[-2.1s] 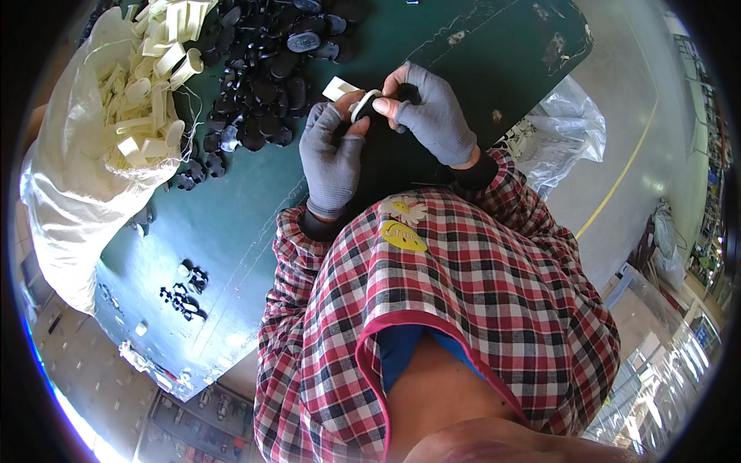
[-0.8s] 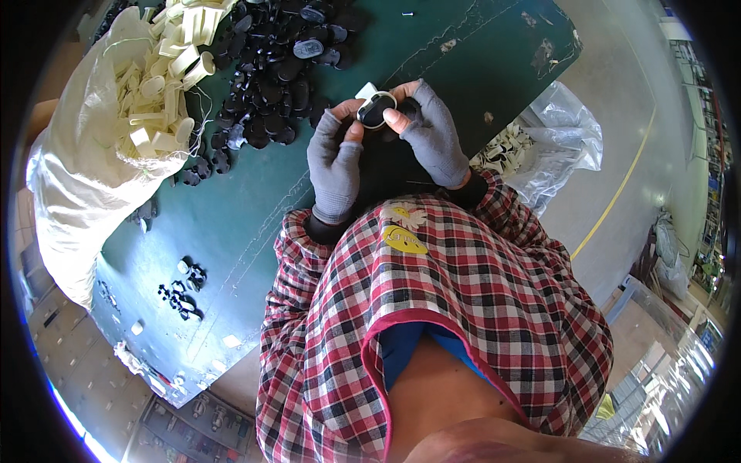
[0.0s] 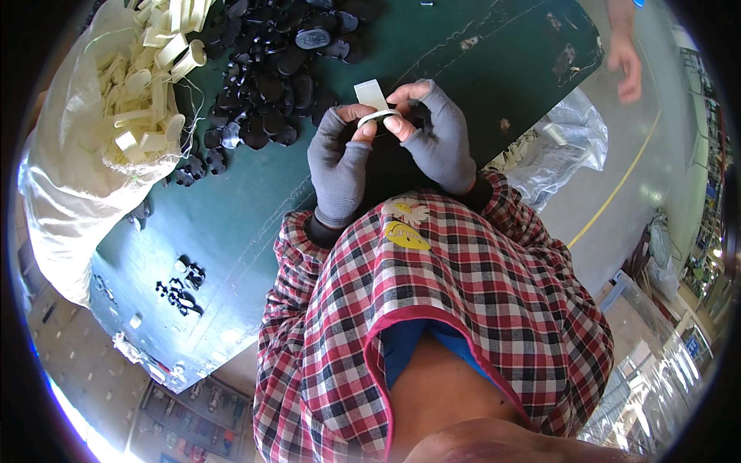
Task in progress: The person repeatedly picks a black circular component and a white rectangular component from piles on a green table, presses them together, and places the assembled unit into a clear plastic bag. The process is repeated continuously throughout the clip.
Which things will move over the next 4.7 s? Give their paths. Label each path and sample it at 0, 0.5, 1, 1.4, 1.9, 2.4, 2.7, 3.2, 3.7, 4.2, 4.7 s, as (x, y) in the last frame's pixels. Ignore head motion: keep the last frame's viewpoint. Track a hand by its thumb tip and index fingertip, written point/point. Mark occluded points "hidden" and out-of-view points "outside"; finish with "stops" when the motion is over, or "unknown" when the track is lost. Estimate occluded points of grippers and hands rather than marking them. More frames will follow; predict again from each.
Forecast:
white plastic piece with oval base: (188, 60) (188, 60) (188, 60) (197, 53) (357, 99) (364, 94) (357, 92) (348, 89) (346, 88) (340, 83) (342, 83)
black oval cap: (313, 38) (313, 38) (313, 38) (313, 38) (377, 115) (372, 113) (372, 113) (362, 109) (358, 104) (361, 99) (361, 98)
left hand: (369, 125)/(368, 116) (384, 120)/(379, 112) (299, 108)/(295, 91) (199, 59)/(189, 61) (361, 124)/(355, 102) (365, 117)/(360, 106) (367, 121)/(358, 106) (360, 121)/(349, 105) (352, 113)/(345, 102) (352, 107)/(350, 85) (357, 109)/(352, 90)
right hand: (386, 122)/(392, 106) (400, 115)/(399, 104) (388, 79)/(390, 64) (354, 43)/(351, 33) (385, 110)/(382, 94) (381, 115)/(391, 97) (381, 114)/(387, 93) (371, 110)/(373, 93) (367, 103)/(378, 86) (370, 107)/(371, 94) (373, 96)/(374, 84)

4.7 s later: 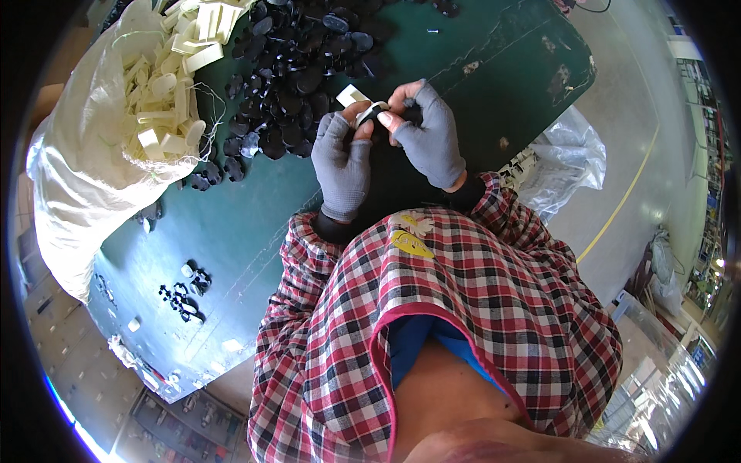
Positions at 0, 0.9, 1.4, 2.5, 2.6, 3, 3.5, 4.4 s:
white plastic piece with oval base: (357, 102) (354, 109) (381, 103) (373, 110) (375, 112) hidden hidden hidden
black oval cap: (373, 116) (380, 123) (384, 127) (379, 133) (381, 130) hidden hidden hidden
left hand: (369, 126)/(365, 109) (364, 138)/(348, 119) (349, 131)/(340, 105) (367, 132)/(366, 124) (374, 133)/(373, 125) (358, 134)/(352, 115) (204, 73)/(208, 55) (382, 123)/(360, 98)
right hand: (384, 114)/(385, 104) (378, 123)/(375, 118) (383, 133)/(385, 110) (383, 129)/(386, 123) (389, 133)/(389, 125) (521, 110)/(515, 107) (374, 83)/(377, 71) (434, 80)/(430, 70)

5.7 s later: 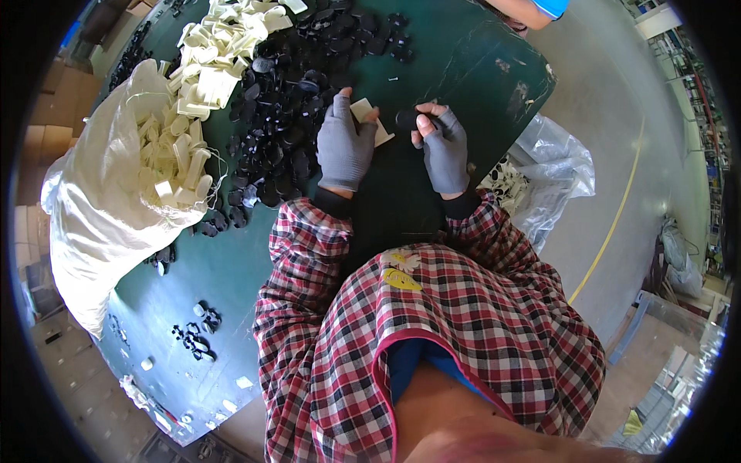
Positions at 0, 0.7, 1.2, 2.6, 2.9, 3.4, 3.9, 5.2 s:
white plastic piece with oval base: (369, 120) (385, 125) (379, 128) (366, 143) (369, 143) (463, 163) hidden hidden
black oval cap: (408, 119) (393, 142) (387, 144) (370, 159) (374, 156) hidden hidden hidden
black oval cap: hidden hidden hidden hidden hidden hidden (344, 79) (372, 175)
left hand: (368, 117)/(354, 93) (383, 153)/(383, 136) (383, 147)/(380, 140) (358, 163)/(358, 152) (366, 157)/(363, 150) (392, 196)/(383, 179) (230, 96)/(218, 93) (368, 186)/(361, 173)
right hand: (421, 116)/(418, 111) (405, 142)/(405, 134) (396, 144)/(397, 135) (378, 158)/(380, 148) (379, 154)/(381, 145) (491, 168)/(486, 162) (347, 84)/(348, 69) (383, 173)/(386, 161)

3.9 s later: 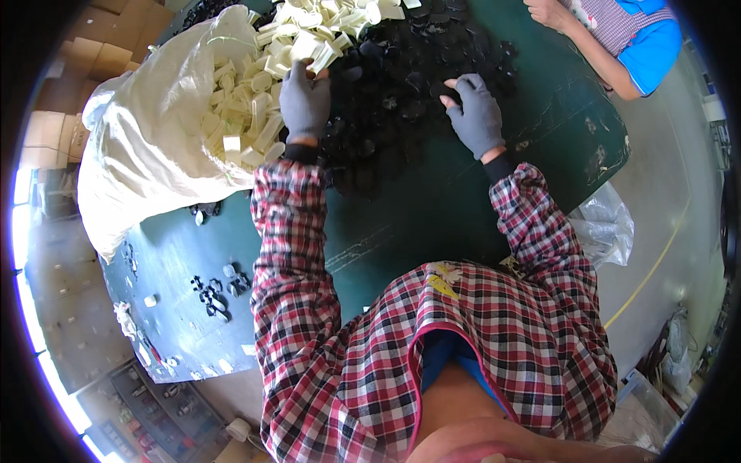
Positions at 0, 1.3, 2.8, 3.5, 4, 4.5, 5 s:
white plastic piece with oval base: hidden (445, 176) (439, 173) (434, 175) (447, 170) (432, 167) (433, 174)
black oval cap: (443, 91) (452, 196) (445, 196) (437, 196) (445, 190) (436, 195) hidden
left hand: (325, 71)/(312, 63) (446, 206)/(442, 191) (442, 202)/(436, 191) (430, 200)/(428, 194) (421, 191)/(424, 175) (426, 197)/(427, 186) (432, 193)/(426, 187)
right hand: (445, 97)/(449, 82) (462, 197)/(469, 187) (457, 191)/(457, 184) (441, 194)/(446, 184) (450, 194)/(456, 178) (443, 198)/(448, 184) (442, 193)/(446, 188)

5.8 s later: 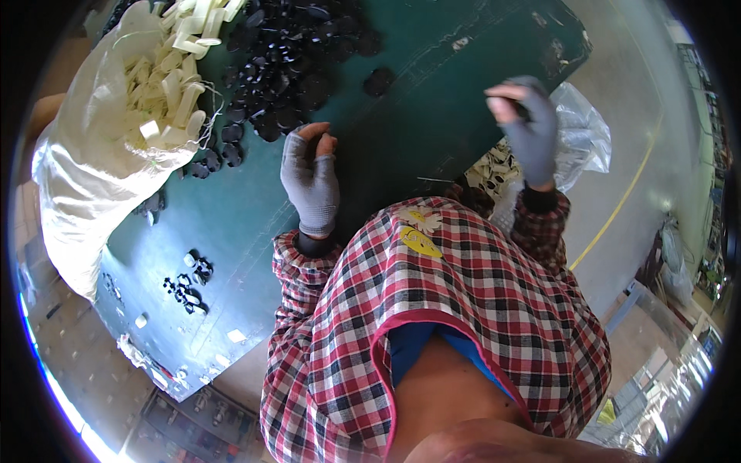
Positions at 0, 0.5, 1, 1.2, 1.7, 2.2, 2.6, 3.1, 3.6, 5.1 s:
white plastic piece with oval base: hidden hidden (321, 122) (336, 127) (368, 109) (368, 108) (363, 105) (355, 104) (357, 104) (362, 90)
black oval cap: (379, 81) (384, 79) (385, 69) (391, 108) (379, 131) (377, 126) (376, 124) (368, 120) (370, 124) (375, 120)
left hand: (327, 140)/(325, 127) (166, 90)/(140, 94) (313, 113)/(302, 95) (310, 128)/(301, 111) (365, 142)/(364, 128) (375, 136)/(366, 121) (372, 137)/(364, 121) (362, 133)/(355, 122) (364, 136)/(357, 124) (366, 136)/(359, 118)
right hand: (493, 104)/(492, 93) (394, 76)/(397, 70) (398, 69)/(394, 60) (406, 102)/(398, 93) (393, 138)/(392, 128) (388, 135)/(399, 109) (387, 126)/(396, 117) (377, 125)/(389, 116) (376, 123)/(377, 113) (386, 124)/(386, 108)

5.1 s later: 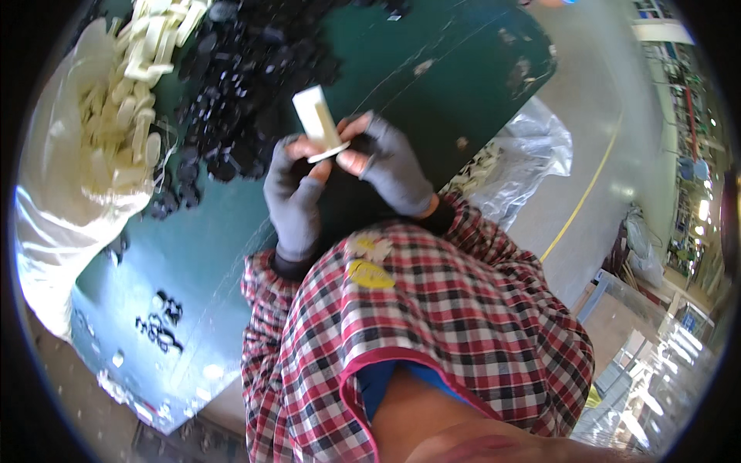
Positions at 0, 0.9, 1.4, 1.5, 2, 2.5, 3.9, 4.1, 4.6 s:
white plastic piece with oval base: (317, 120) (309, 133) (301, 127) (300, 127) (299, 122) (299, 124) (316, 134) (307, 137) (307, 138)
black oval cap: (331, 156) (321, 155) (315, 148) (314, 149) (316, 148) (320, 147) hidden hidden (310, 158)
left hand: (322, 168)/(315, 151) (311, 163)/(303, 152) (307, 152)/(300, 146) (306, 154)/(299, 146) (310, 155)/(299, 143) (310, 157)/(305, 146) (329, 162)/(317, 154) (326, 161)/(311, 154) (295, 163)/(295, 157)
right hand: (342, 155)/(342, 138) (326, 151)/(332, 132) (324, 154)/(330, 137) (322, 157)/(329, 141) (325, 151)/(330, 140) (332, 141)/(335, 127) (335, 148)/(339, 141) (333, 148)/(335, 141) (316, 163)/(312, 146)

